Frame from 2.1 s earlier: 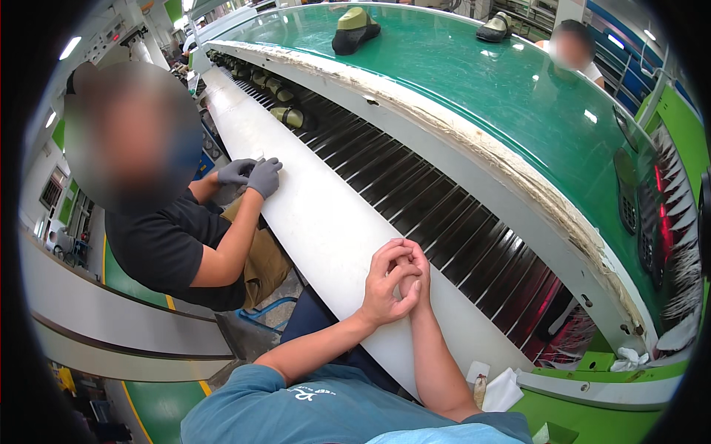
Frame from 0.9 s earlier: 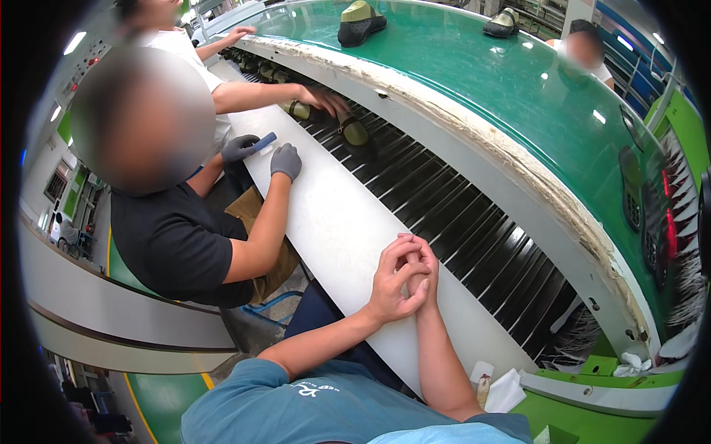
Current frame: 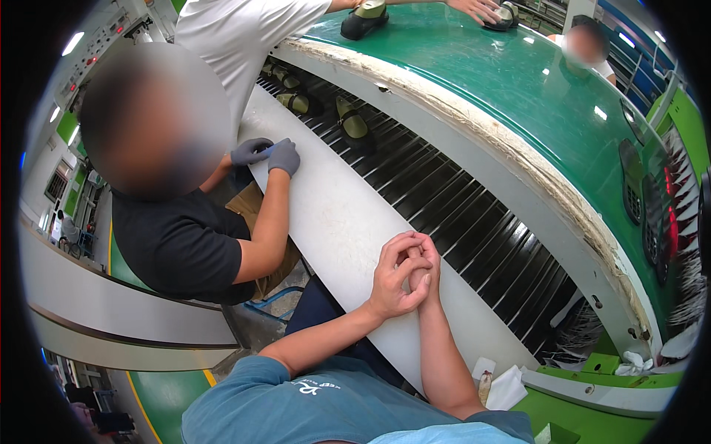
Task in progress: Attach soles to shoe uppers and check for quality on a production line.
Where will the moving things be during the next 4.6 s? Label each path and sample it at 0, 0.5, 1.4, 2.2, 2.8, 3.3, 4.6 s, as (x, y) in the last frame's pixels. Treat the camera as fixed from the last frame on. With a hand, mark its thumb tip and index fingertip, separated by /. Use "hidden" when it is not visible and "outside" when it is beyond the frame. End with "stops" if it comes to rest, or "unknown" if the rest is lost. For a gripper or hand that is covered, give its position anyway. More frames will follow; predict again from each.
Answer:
left hand: (425, 275)/(426, 264) (425, 275)/(426, 264) (423, 276)/(427, 264) (167, 119)/(186, 57) (409, 258)/(413, 257) (429, 306)/(435, 298) (435, 308)/(442, 300)
right hand: (409, 239)/(405, 237) (407, 238)/(404, 236) (405, 238)/(403, 236) (408, 239)/(402, 244) (411, 243)/(405, 247) (416, 238)/(409, 245) (424, 239)/(417, 245)

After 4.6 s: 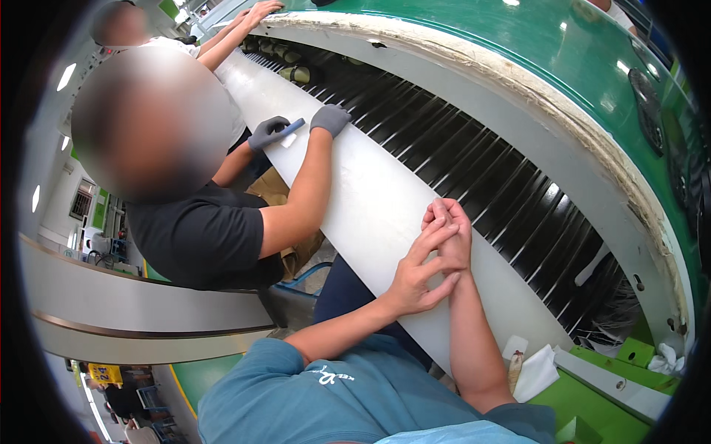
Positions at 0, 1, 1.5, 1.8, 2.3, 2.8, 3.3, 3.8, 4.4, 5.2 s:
black shoe sole: (647, 112) (647, 112) (647, 112) (647, 112) (647, 112) (649, 101) (607, 319) (498, 343) (586, 238) (627, 266)
left hand: (453, 275)/(459, 266) (444, 268)/(451, 262) (460, 273)/(461, 260) (456, 267)/(449, 245) (477, 278)/(475, 265) (480, 285)/(479, 274) (468, 279)/(468, 271) (461, 270)/(460, 264) (453, 297)/(453, 292) (460, 298)/(456, 293)
right hand: (437, 199)/(430, 206) (429, 197)/(421, 204) (447, 197)/(442, 206) (451, 203)/(451, 205) (625, 102)/(652, 118) (654, 115)/(660, 110) (550, 275)/(568, 249) (478, 329)/(502, 324) (573, 255)/(590, 263) (612, 275)/(624, 281)

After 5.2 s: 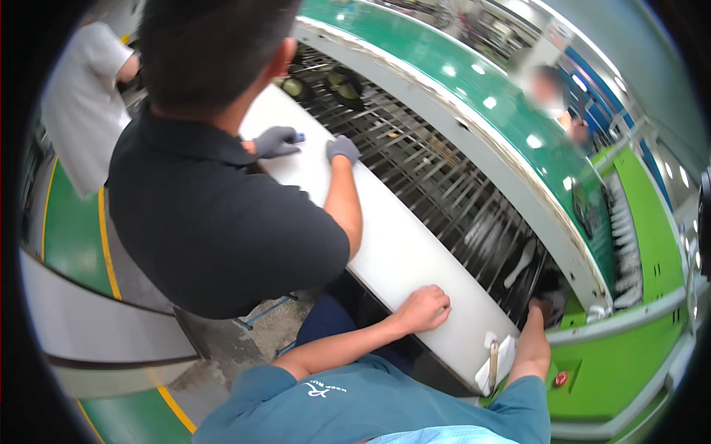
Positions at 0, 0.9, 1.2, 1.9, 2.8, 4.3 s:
black shoe sole: (544, 289) (496, 304) (513, 313) (478, 310) (493, 307) (491, 306)
black dotted shoe upper on green last: hidden (474, 287) (476, 291) (488, 298) (481, 298) (478, 297)
left hand: (447, 310)/(444, 307) (496, 267)/(492, 249) (494, 279)/(491, 256) (495, 270)/(502, 258) (496, 280)/(502, 260) (494, 277)/(501, 258)
right hand: (531, 297)/(540, 302) (467, 309)/(478, 301) (497, 316)/(478, 311) (469, 318)/(464, 319) (470, 317)/(464, 314) (468, 314)/(463, 310)

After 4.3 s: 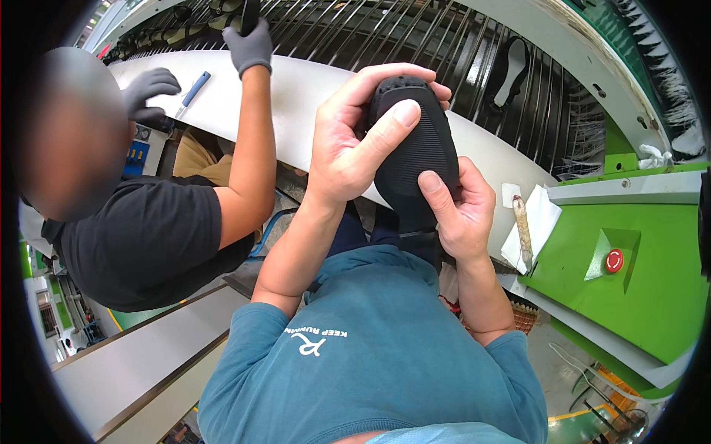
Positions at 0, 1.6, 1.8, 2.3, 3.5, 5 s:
black shoe sole: (413, 164) (418, 169) (419, 177) (434, 188) (433, 208) (374, 181)
black dotted shoe upper on green last: (407, 150) (412, 152) (416, 159) (433, 168) (419, 184) (374, 150)
left hand: (418, 109)/(429, 73) (414, 110)/(433, 85) (421, 132)/(442, 102) (431, 154)/(457, 118) (444, 203)/(447, 138) (351, 166)/(355, 130)
right hand: (422, 178)/(423, 172) (424, 181)/(429, 180) (439, 166)/(445, 163) (455, 159)/(464, 169) (449, 194)/(472, 198) (391, 173)/(410, 166)

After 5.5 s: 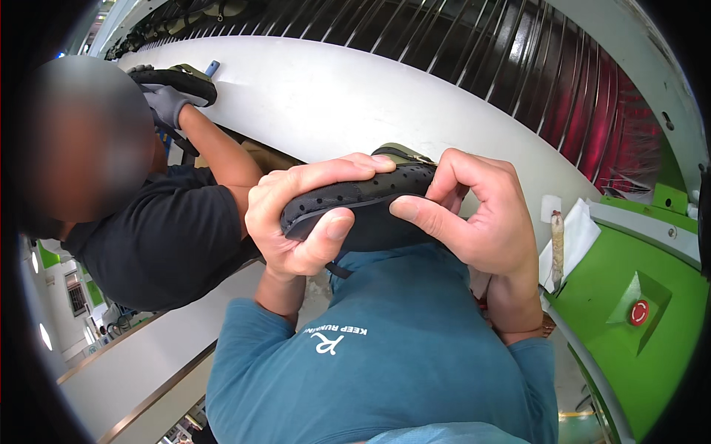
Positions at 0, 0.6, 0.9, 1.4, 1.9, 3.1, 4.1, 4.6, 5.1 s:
black shoe sole: (372, 228) (415, 175) (427, 194) (413, 233) (414, 243) (417, 211) (406, 201) (404, 184) (405, 186)
black dotted shoe upper on green last: (364, 191) (412, 142) (395, 151) (401, 202) (397, 215) (395, 150) (366, 152) (398, 155) (400, 156)
left hand: (352, 211)/(358, 159) (321, 186)/(335, 168) (386, 118)/(365, 75) (399, 123)/(446, 124) (371, 119)/(444, 146) (426, 188)/(406, 90) (375, 161)/(356, 95) (347, 171)/(335, 154) (343, 173)/(341, 162)
right hand: (397, 205)/(437, 207) (495, 169)/(507, 129) (436, 162)/(455, 112) (439, 189)/(451, 172) (442, 200)/(451, 186) (421, 179)/(449, 148) (371, 172)/(402, 92) (470, 180)/(480, 159) (473, 175)/(481, 164)

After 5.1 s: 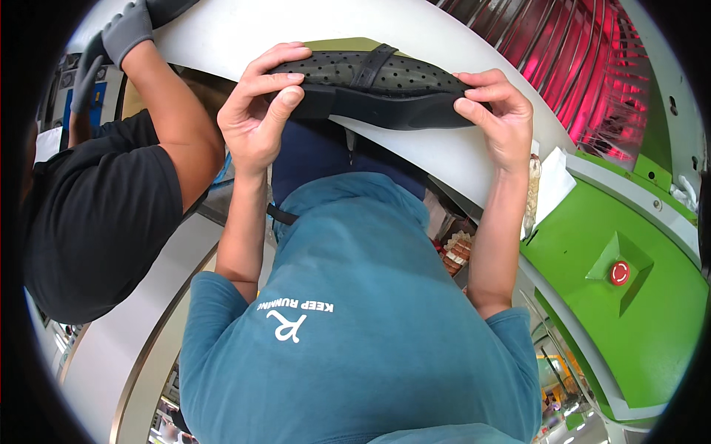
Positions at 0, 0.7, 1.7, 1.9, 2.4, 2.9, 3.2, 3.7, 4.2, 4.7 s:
black shoe sole: (378, 109) (377, 98) (365, 100) (362, 104) (364, 102) (362, 104) (359, 103) (365, 96) (378, 66) (440, 96)
black dotted shoe upper on green last: (374, 73) (375, 62) (365, 65) (362, 70) (362, 69) (360, 68) (357, 69) (363, 62) (384, 58) (435, 74)
left hand: (301, 91)/(300, 77) (309, 66)/(309, 55) (334, 99)/(333, 69) (336, 107)/(335, 75) (333, 88)/(333, 75) (339, 96)/(323, 44) (337, 97)/(325, 66) (340, 95)/(328, 48) (391, 109)/(328, 37) (399, 114)/(401, 55)
right hand: (455, 106)/(466, 95) (431, 97)/(438, 73) (394, 104)/(400, 89) (392, 107)/(401, 93) (396, 102)/(413, 88) (393, 99)/(419, 79) (391, 100)/(418, 78) (396, 92)/(420, 68) (402, 62)/(424, 37) (462, 86)/(527, 63)

